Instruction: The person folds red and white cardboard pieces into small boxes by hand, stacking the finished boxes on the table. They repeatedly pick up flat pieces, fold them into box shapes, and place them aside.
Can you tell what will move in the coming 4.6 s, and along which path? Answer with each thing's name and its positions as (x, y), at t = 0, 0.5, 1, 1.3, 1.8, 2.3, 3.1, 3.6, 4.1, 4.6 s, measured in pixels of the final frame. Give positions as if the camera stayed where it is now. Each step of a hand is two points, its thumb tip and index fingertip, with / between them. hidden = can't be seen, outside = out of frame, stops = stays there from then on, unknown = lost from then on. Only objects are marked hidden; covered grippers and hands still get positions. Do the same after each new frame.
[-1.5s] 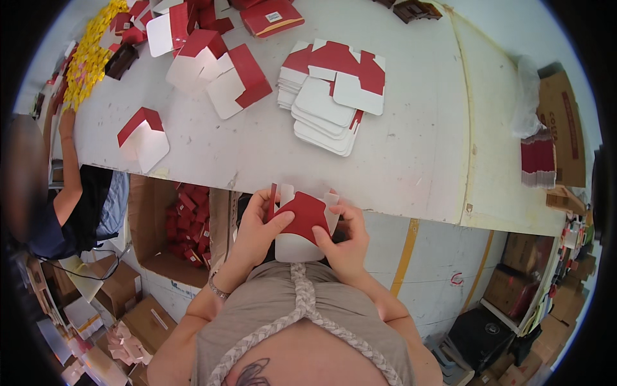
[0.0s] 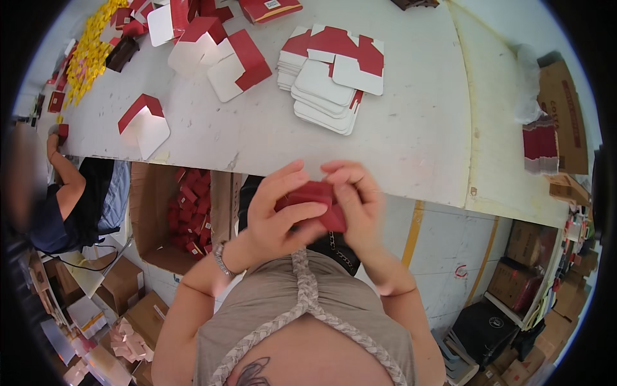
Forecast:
red and white cardboard box: (313, 205) (337, 210) (335, 203) (315, 154) (226, 16) stops
red and white cardboard box: (348, 56) (348, 56) (348, 56) (348, 56) (361, 63) (315, 155) (306, 236) (316, 170) (335, 204) (333, 173)
left hand: (322, 217)/(318, 196) (335, 252)/(338, 212) (338, 239)/(320, 162) (306, 165)/(274, 91) (299, 94)/(274, 63) (298, 166)/(288, 135) (291, 227)/(290, 231) (318, 200)/(313, 165) (337, 249)/(332, 211) (326, 210)/(326, 137)
right hand: (333, 190)/(328, 182) (297, 236)/(291, 193) (308, 215)/(307, 186) (310, 157)/(311, 145) (379, 85)/(406, 60) (317, 180)/(345, 139) (318, 231)/(307, 203) (354, 192)/(340, 169) (307, 220)/(305, 184) (308, 176)/(314, 150)

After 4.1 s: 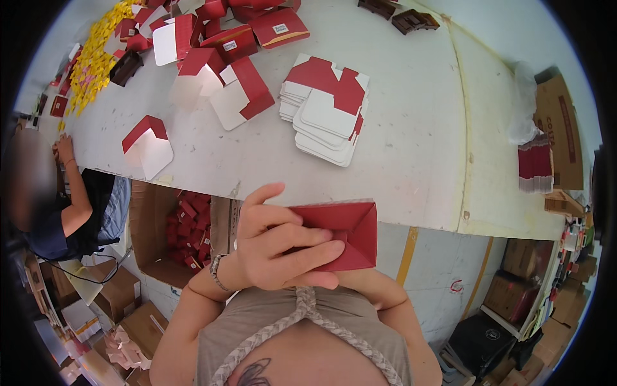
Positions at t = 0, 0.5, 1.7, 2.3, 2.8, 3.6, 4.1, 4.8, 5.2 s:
red and white cardboard box: (333, 236) (331, 204) hidden hidden hidden hidden hidden hidden hidden
red and white cardboard box: (327, 89) (327, 89) (317, 178) (301, 242) (307, 263) (311, 245) (308, 222) (327, 216) (335, 194)
left hand: (334, 278)/(330, 246) (324, 243)/(326, 177) (301, 176)/(294, 171) (280, 233)/(280, 205) (293, 254)/(297, 255) (314, 250)/(320, 216) (315, 226)/(307, 191) (331, 261)/(327, 233) (332, 234)/(304, 160)
right hand: (307, 249)/(305, 217) (308, 207)/(314, 183) (316, 202)/(348, 147) (320, 238)/(337, 235) (307, 251)/(302, 239) (339, 200)/(332, 192) (324, 226)/(327, 221) (320, 231)/(315, 214) (315, 194)/(320, 175)

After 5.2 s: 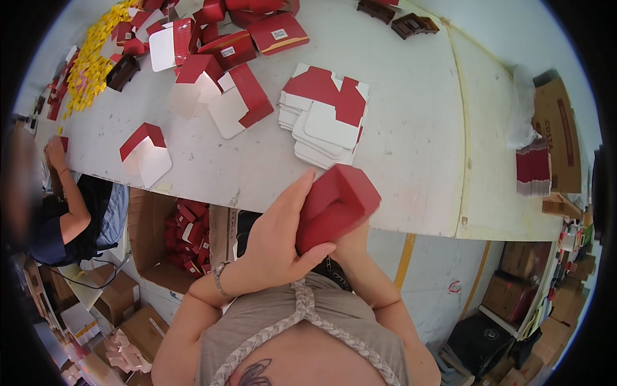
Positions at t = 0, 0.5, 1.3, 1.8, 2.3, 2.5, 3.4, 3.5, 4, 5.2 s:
red and white cardboard box: (325, 97) (322, 97) (343, 91) (337, 121) (302, 209) (305, 233) (305, 276) (306, 278) (298, 263) (348, 242)
stack of flat cardboard blanks: (322, 119) (322, 119) (337, 132) (351, 132) stops
left hand: (332, 245)/(304, 174) (291, 105)/(253, 58) (321, 126)/(297, 96) (307, 130)/(296, 102) (282, 219)/(272, 186) (278, 226)/(269, 202) (299, 266)/(297, 264) (298, 265)/(296, 266) (296, 244)/(303, 232) (345, 278)/(351, 260)
right hand: (314, 204)/(319, 185) (336, 119)/(360, 90) (357, 103)/(385, 80) (363, 134)/(369, 111) (315, 230)/(349, 198) (333, 240)/(349, 220) (316, 269)/(305, 260) (317, 266)/(309, 261) (303, 245)/(300, 225) (313, 250)/(318, 221)

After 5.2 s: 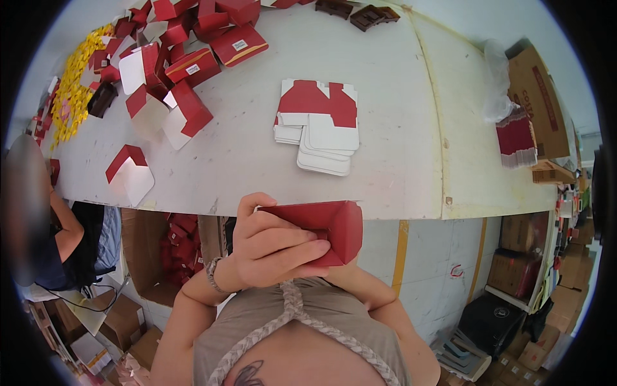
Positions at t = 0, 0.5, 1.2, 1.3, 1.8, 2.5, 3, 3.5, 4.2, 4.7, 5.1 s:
red and white cardboard box: (318, 232) (326, 221) (211, 40) stops
red and white cardboard box: (318, 109) (318, 109) (322, 106) (330, 101) (294, 140) (284, 218) (286, 263) (287, 218) (304, 233) (298, 198) (310, 53)
left hand: (321, 269)/(321, 248) (323, 258)/(309, 190) (279, 129)/(248, 92) (283, 129)/(256, 98) (267, 145)/(254, 116) (253, 219)/(241, 188) (271, 258)/(271, 261) (293, 242)/(287, 216) (306, 270)/(289, 234) (287, 216)/(254, 155) (281, 147)/(251, 107)
right hand: (292, 246)/(293, 217) (302, 221)/(309, 196) (346, 126)/(370, 101) (346, 128)/(372, 102) (315, 167)/(354, 117) (311, 221)/(325, 197) (298, 254)/(292, 239) (317, 206)/(306, 188) (291, 237)/(293, 218) (290, 201)/(294, 188) (341, 133)/(363, 103)

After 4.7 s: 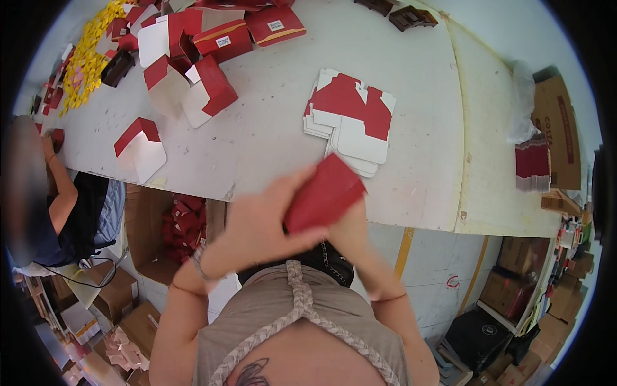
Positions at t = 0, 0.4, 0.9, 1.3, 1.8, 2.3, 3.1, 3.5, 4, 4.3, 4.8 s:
red and white cardboard box: (323, 196) (349, 45) stops
red and white cardboard box: (352, 112) (355, 110) (322, 162) (310, 218) (295, 250) (297, 262) (366, 213) (353, 196) (343, 186) (326, 141) (289, 57)
left hand: (311, 214)/(285, 145) (309, 139)/(282, 92) (308, 180)/(299, 142) (277, 219)/(274, 190) (272, 226)/(277, 212) (285, 254)/(291, 250) (353, 259)/(348, 231) (341, 230)/(327, 210) (343, 221)/(343, 164) (322, 169)/(306, 107) (331, 143)/(322, 106)
right hand: (313, 197)/(318, 184) (369, 131)/(395, 105) (331, 190)/(368, 142) (335, 232)/(347, 210) (328, 242)/(325, 229) (307, 252)/(295, 227) (335, 216)/(343, 185) (326, 212)/(339, 176) (320, 201)/(336, 162) (337, 185)/(332, 163) (379, 128)/(403, 113)

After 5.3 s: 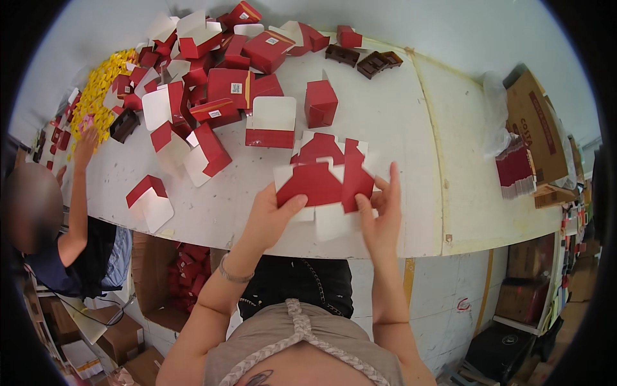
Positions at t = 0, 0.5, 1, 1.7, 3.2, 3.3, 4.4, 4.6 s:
red and white cardboard box: (326, 191) (292, 256) (294, 300) (286, 241) (199, 127) stops
red and white cardboard box: (330, 151) (330, 151) (330, 151) (330, 151) (339, 170) (338, 169) (279, 253) (286, 263)
left hand: (302, 198)/(300, 174) (270, 260)/(259, 243) (281, 292)/(283, 291) (293, 263)/(279, 234) (304, 194)/(292, 166) (304, 193)/(291, 166) (264, 258)/(261, 245) (261, 256)/(259, 253)
right hand: (356, 199)/(367, 174) (310, 265)/(331, 244) (304, 295)/(292, 273) (298, 290)/(288, 279) (355, 181)/(363, 151) (355, 181)/(363, 150) (293, 271)/(317, 246) (302, 276)/(325, 258)

